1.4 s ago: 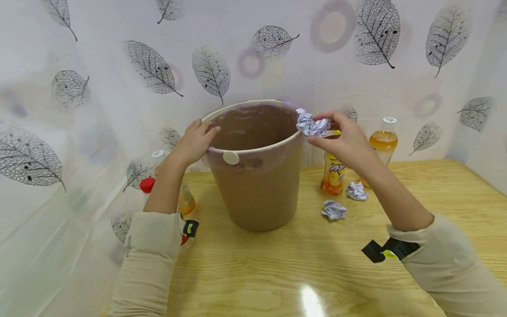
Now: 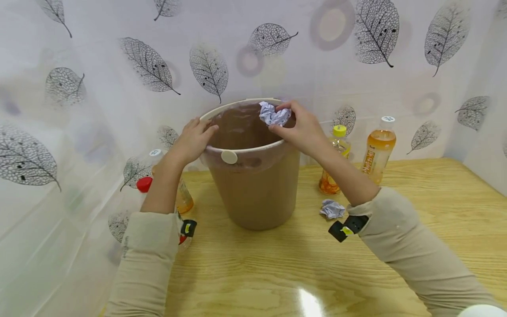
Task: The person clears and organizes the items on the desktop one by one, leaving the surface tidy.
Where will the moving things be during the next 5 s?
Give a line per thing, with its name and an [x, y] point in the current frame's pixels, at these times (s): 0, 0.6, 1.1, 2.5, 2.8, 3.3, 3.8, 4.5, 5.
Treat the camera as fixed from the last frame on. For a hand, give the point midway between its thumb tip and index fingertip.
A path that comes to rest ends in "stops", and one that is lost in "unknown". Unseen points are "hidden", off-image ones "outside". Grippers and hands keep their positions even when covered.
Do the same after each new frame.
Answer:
right hand: [274, 119] [276, 118] [300, 123] [333, 187] [334, 193] [332, 202] [329, 206] stops

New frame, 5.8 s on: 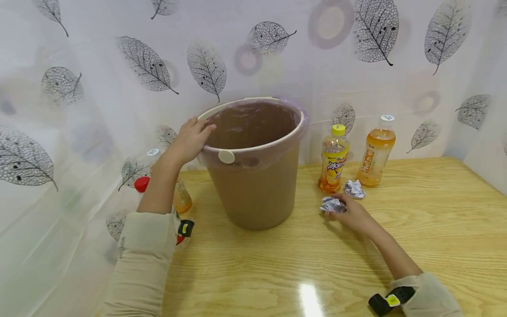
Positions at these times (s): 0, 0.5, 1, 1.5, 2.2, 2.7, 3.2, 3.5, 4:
crumpled white paper ball: [333, 205] [332, 199] [332, 190] [333, 170] [340, 137] [334, 114] [308, 111] [290, 115] [276, 121]
right hand: [330, 204] [330, 199] [330, 189] [331, 169] [336, 136] [328, 114] [303, 111] [286, 116] [272, 122]

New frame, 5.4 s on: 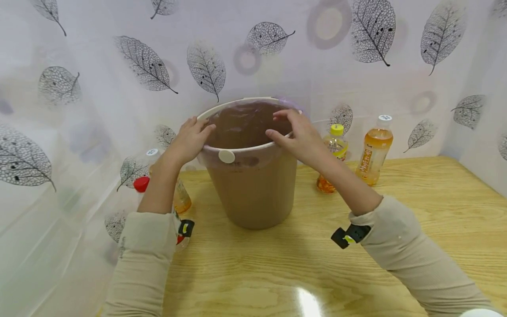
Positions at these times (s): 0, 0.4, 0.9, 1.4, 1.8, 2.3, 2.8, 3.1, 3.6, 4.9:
right hand: [270, 123] [287, 124] [315, 128] [335, 139] [346, 152] [352, 169] [353, 179] [353, 183] [352, 186] [354, 188]

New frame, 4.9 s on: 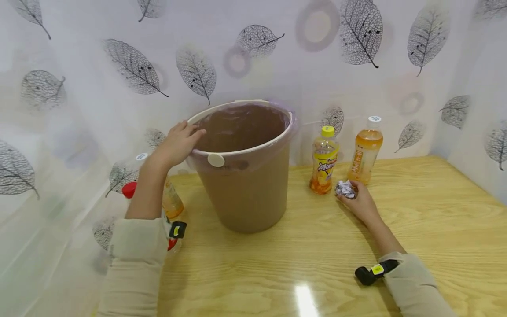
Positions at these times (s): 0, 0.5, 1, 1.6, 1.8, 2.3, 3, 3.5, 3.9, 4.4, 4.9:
crumpled white paper ball: [345, 189] [345, 189] [345, 189] [346, 189] [346, 189] [347, 188] [348, 183] [349, 176] [349, 170] [347, 161] [343, 158]
right hand: [346, 189] [347, 189] [347, 189] [347, 190] [348, 190] [348, 189] [349, 184] [351, 177] [350, 171] [349, 162] [345, 159]

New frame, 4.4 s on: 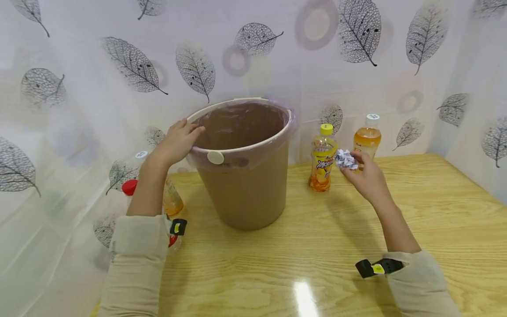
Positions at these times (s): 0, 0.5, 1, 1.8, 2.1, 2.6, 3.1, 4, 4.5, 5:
crumpled white paper ball: [345, 159] [342, 156] [342, 153] [333, 135] [325, 127] [302, 116] [279, 113] [263, 113] [262, 121] hidden
right hand: [347, 160] [343, 157] [343, 153] [332, 135] [325, 127] [303, 116] [280, 115] [264, 116] stops

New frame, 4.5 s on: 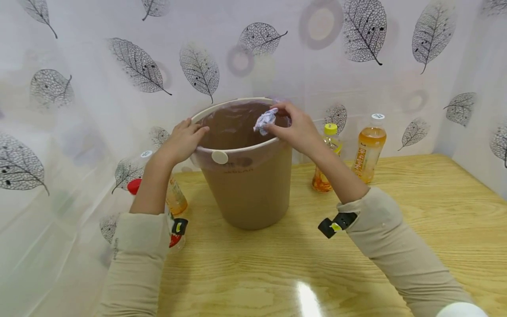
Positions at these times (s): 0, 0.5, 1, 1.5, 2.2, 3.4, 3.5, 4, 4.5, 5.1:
right hand: [267, 118] [267, 118] [274, 117] [300, 121] [330, 140] [331, 166] [330, 167] [328, 168] [329, 168] [332, 162]

